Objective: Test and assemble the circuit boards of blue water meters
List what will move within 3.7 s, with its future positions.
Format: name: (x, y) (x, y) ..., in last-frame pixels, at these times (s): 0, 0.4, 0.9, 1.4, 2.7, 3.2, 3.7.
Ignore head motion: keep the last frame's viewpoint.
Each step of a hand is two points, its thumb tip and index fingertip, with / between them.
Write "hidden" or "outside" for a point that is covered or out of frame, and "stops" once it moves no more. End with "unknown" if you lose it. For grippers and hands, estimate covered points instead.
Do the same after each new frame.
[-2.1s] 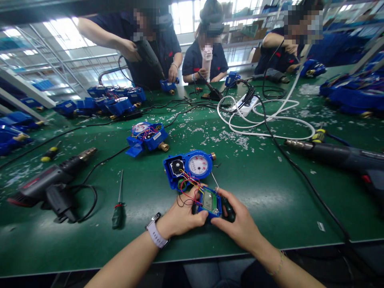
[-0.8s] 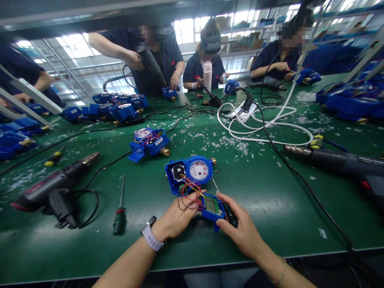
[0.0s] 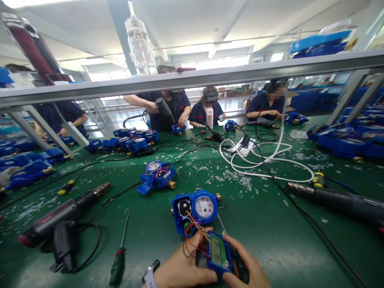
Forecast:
LCD circuit board in blue casing: (218, 252) (216, 256) (214, 256) (214, 257) (212, 256) (213, 254) (210, 253)
left hand: (218, 287)/(216, 229) outside/(216, 235) outside/(216, 243) outside/(216, 243) outside/(216, 236) stops
right hand: (227, 273)/(220, 238) (227, 279)/(219, 239) (229, 281)/(217, 239) (226, 280)/(217, 239) (230, 278)/(222, 262) (224, 278)/(213, 274) (215, 271)/(208, 280)

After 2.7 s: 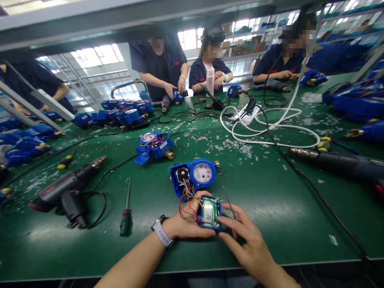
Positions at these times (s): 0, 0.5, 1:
right hand: (225, 228)/(218, 218) (219, 229)/(210, 226) (211, 225)/(205, 231)

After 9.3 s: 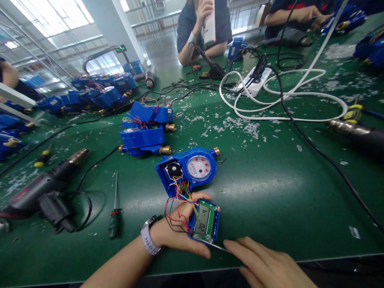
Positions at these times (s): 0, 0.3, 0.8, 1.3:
left hand: (209, 265)/(208, 197) (209, 261)/(207, 199) (210, 264)/(209, 200) (213, 263)/(213, 204)
right hand: (256, 261)/(225, 244) (241, 264)/(199, 233) (227, 254)/(195, 237) (221, 250)/(197, 237)

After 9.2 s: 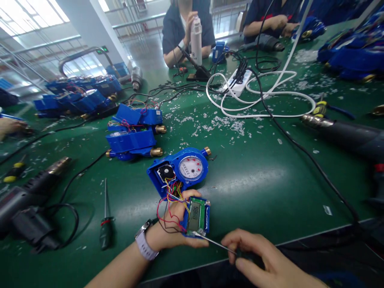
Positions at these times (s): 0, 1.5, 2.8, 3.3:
LCD circuit board in blue casing: (197, 217) (195, 224) (201, 225) (198, 221)
screwdriver with dark green handle: (233, 252) (220, 264) hidden hidden
left hand: (208, 248)/(203, 197) (162, 218)/(190, 201) (169, 218)/(194, 202) (168, 216)/(191, 200)
right hand: (239, 259)/(223, 252) (226, 277)/(208, 266) (214, 257)/(189, 238) (220, 255)/(191, 236)

